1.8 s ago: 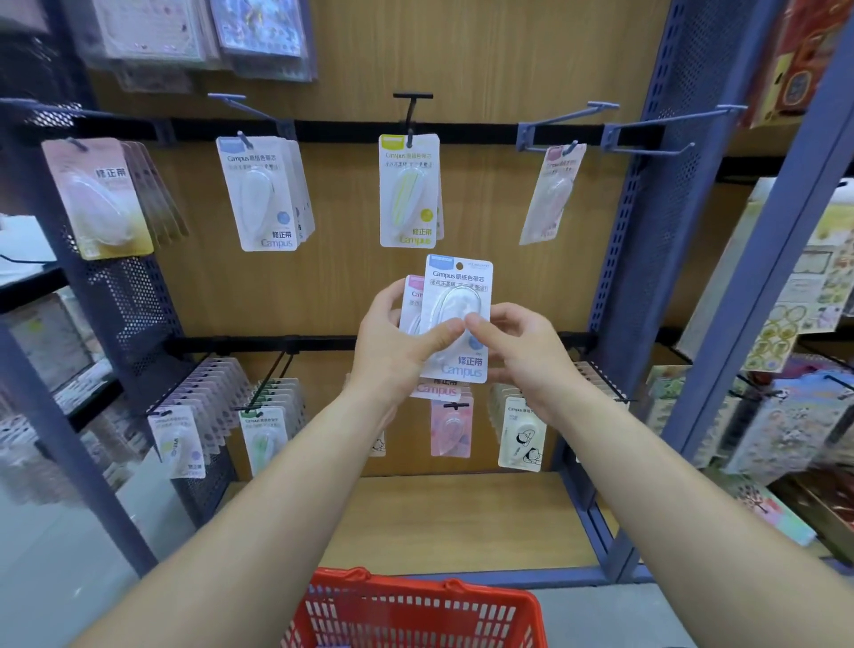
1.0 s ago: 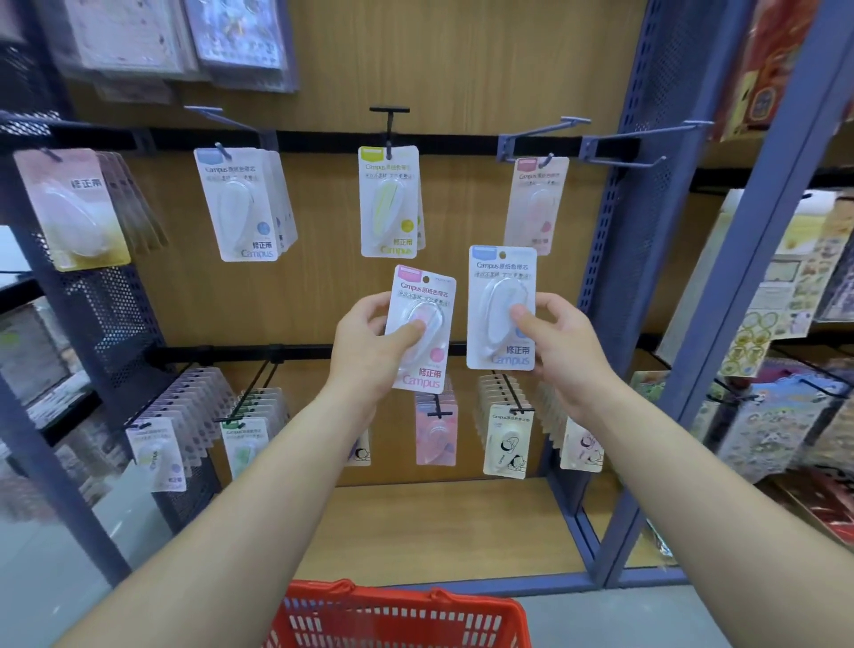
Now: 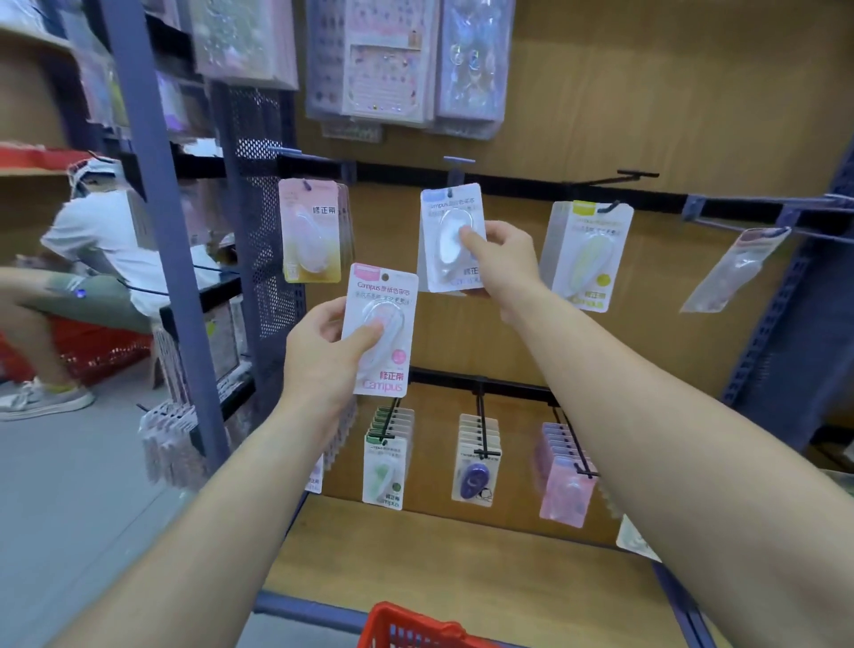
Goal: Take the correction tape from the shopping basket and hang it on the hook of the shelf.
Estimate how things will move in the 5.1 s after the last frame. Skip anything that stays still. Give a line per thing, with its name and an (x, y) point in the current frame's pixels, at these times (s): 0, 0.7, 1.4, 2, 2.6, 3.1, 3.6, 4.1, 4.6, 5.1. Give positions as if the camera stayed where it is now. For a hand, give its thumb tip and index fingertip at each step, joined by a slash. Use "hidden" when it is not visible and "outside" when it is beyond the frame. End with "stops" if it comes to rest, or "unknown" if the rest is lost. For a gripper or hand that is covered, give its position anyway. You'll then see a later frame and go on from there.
white and pink correction tape pack: (379, 330) (483, 335) (778, 274) (755, 271) hidden hidden hidden hidden hidden hidden
left hand: (379, 319)/(365, 298) (489, 332)/(467, 315) (693, 321)/(662, 284) (653, 360)/(631, 325) outside/(487, 633) outside outside outside outside outside
right hand: (466, 226)/(464, 225) (501, 338)/(500, 335) (810, 279)/(797, 270) (733, 355)/(762, 334) outside outside outside outside outside outside

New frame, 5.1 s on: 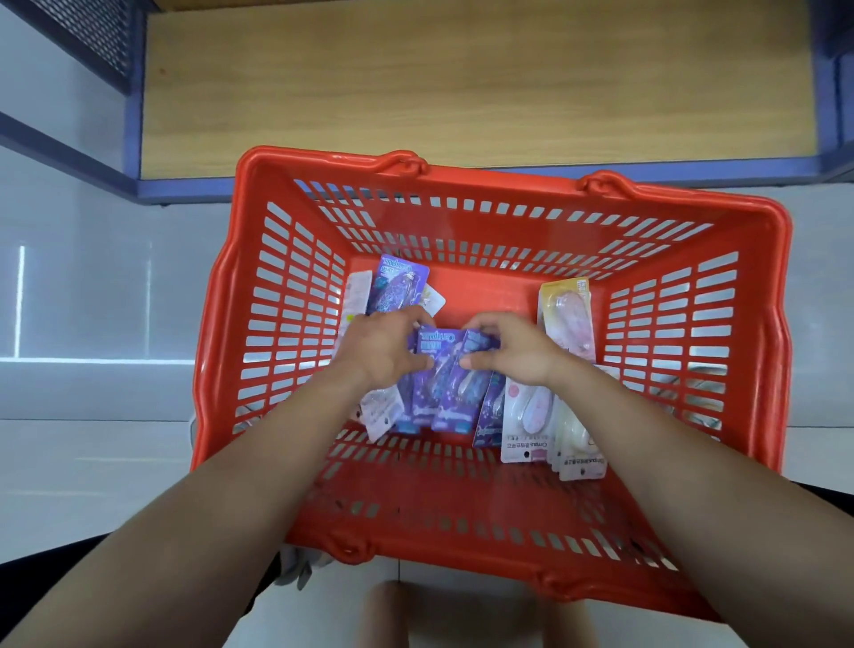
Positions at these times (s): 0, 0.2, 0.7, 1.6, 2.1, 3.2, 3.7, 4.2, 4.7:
purple correction tape pack: hidden hidden hidden hidden hidden hidden (491, 311) (476, 315) outside
purple correction tape pack: hidden hidden hidden hidden hidden (435, 325) (423, 322) (372, 307) outside
left hand: (435, 360)/(427, 328) (446, 318)/(429, 294) (424, 370)/(415, 285) (452, 357)/(427, 290) (433, 316)/(422, 305) (443, 326)/(412, 303) (433, 318)/(406, 299) (440, 316)/(398, 267) outside/(425, 526)
right hand: (455, 363)/(459, 345) (470, 310)/(482, 294) (478, 342)/(480, 299) (484, 327)/(499, 301) (483, 329)/(486, 312) (463, 312)/(480, 309) (494, 305)/(495, 310) (501, 292)/(504, 271) unknown

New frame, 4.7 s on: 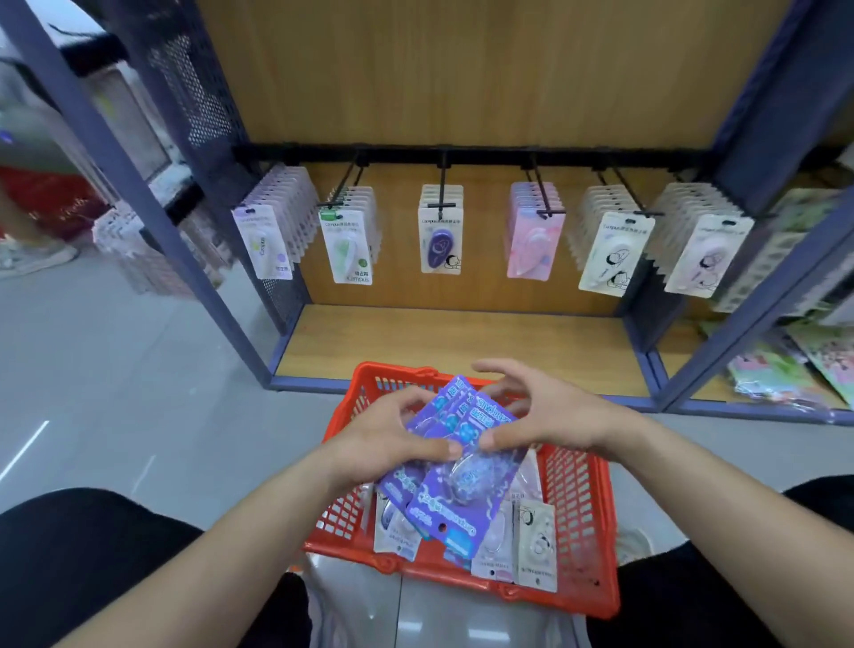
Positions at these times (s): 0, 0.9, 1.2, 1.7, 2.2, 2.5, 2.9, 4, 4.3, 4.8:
purple correction tape pack: (470, 461) (468, 364) (458, 351) (459, 351) (449, 325) (458, 314) (489, 299) outside outside outside
purple correction tape pack: (420, 484) hidden hidden hidden hidden (415, 326) (426, 308) outside outside outside
left hand: (462, 456)/(449, 416) (456, 368)/(417, 334) (454, 354)/(422, 325) (460, 327)/(419, 314) (441, 294)/(424, 294) (428, 291)/(421, 293) (445, 302)/(430, 289) outside outside outside
right hand: (474, 446)/(466, 366) (467, 378)/(491, 352) (463, 364)/(492, 350) (456, 353)/(487, 334) (447, 323)/(453, 321) (459, 312)/(462, 315) (484, 293)/(487, 321) outside outside outside

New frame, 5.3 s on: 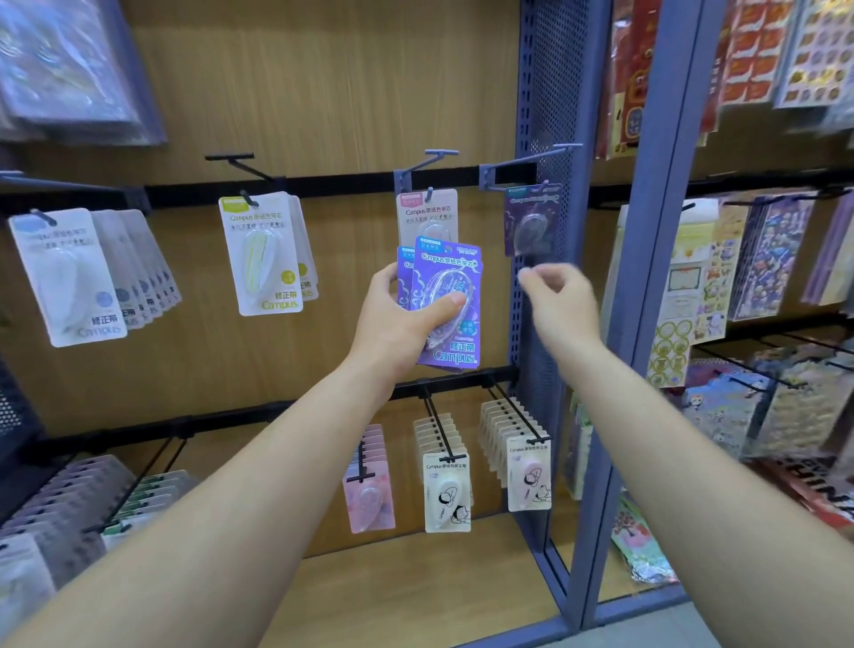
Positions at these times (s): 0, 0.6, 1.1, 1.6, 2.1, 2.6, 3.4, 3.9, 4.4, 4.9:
purple correction tape pack: (447, 302) (482, 295) (546, 230) (534, 227) (534, 227) hidden hidden hidden hidden hidden
purple correction tape pack: (407, 283) (436, 302) (447, 308) (441, 300) (458, 300) (527, 243) (534, 232) (535, 225) hidden hidden
purple correction tape pack: hidden (404, 288) (407, 284) (398, 277) (412, 283) (417, 299) (437, 299) (474, 280) (543, 230) (539, 237)
left hand: (461, 291)/(412, 266) (448, 291)/(412, 278) (440, 289)/(407, 271) (436, 282)/(401, 263) (456, 289)/(410, 260) (429, 289)/(397, 267) (447, 291)/(418, 282) (455, 286)/(438, 277) (449, 304)/(434, 267) (401, 387)/(390, 353)
right hand: (521, 268)/(527, 267) (483, 313)/(494, 314) (555, 238)/(567, 230) (494, 281)/(494, 282) (462, 318)/(467, 308) (532, 255)/(536, 230) (534, 255)/(551, 240) (484, 290)/(496, 272) (559, 233)/(563, 215) (462, 377)/(492, 348)

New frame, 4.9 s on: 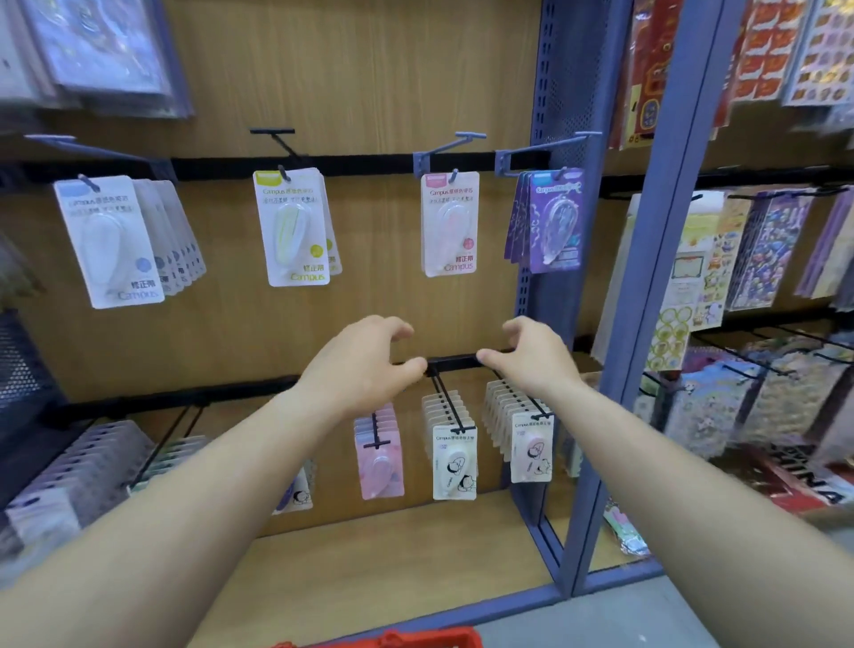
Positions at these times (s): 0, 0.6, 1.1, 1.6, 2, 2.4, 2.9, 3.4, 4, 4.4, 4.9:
left hand: (423, 356)/(411, 325) outside outside outside outside outside outside outside outside outside outside
right hand: (476, 352)/(504, 326) outside outside outside outside outside outside outside outside outside outside

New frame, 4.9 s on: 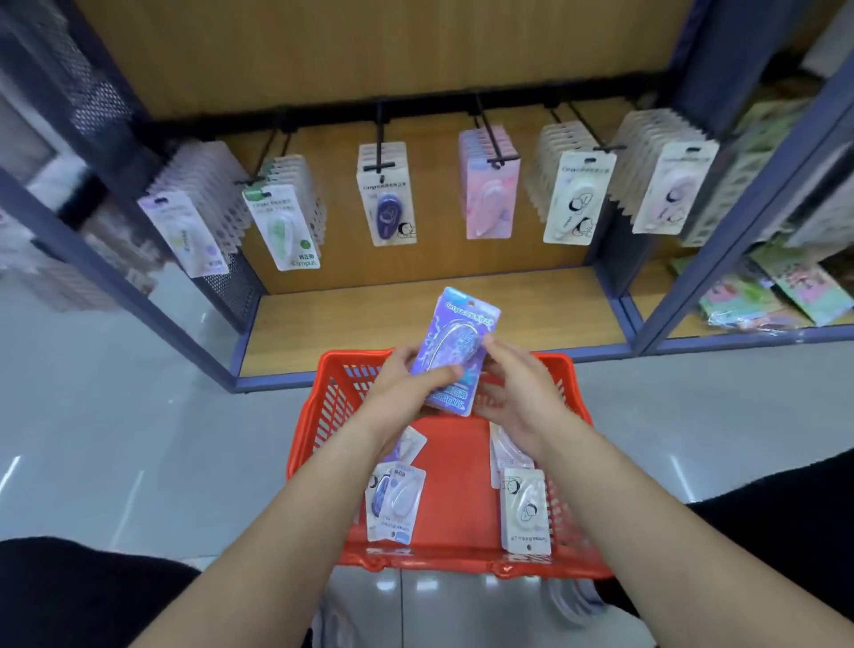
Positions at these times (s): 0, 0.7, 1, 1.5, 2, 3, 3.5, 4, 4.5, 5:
purple correction tape pack: (455, 350) (554, 276) (591, 233) outside outside outside outside outside outside hidden
white and pink correction tape pack: hidden (512, 280) (537, 232) outside outside outside outside outside stops
purple correction tape pack: hidden hidden (499, 210) outside outside outside outside outside outside outside
left hand: (465, 376)/(442, 355) (527, 282)/(519, 279) (545, 228)/(513, 220) outside outside outside outside outside outside outside
right hand: (476, 340)/(472, 346) (574, 264)/(574, 280) (625, 215)/(618, 228) outside outside outside outside outside outside (852, 26)/outside

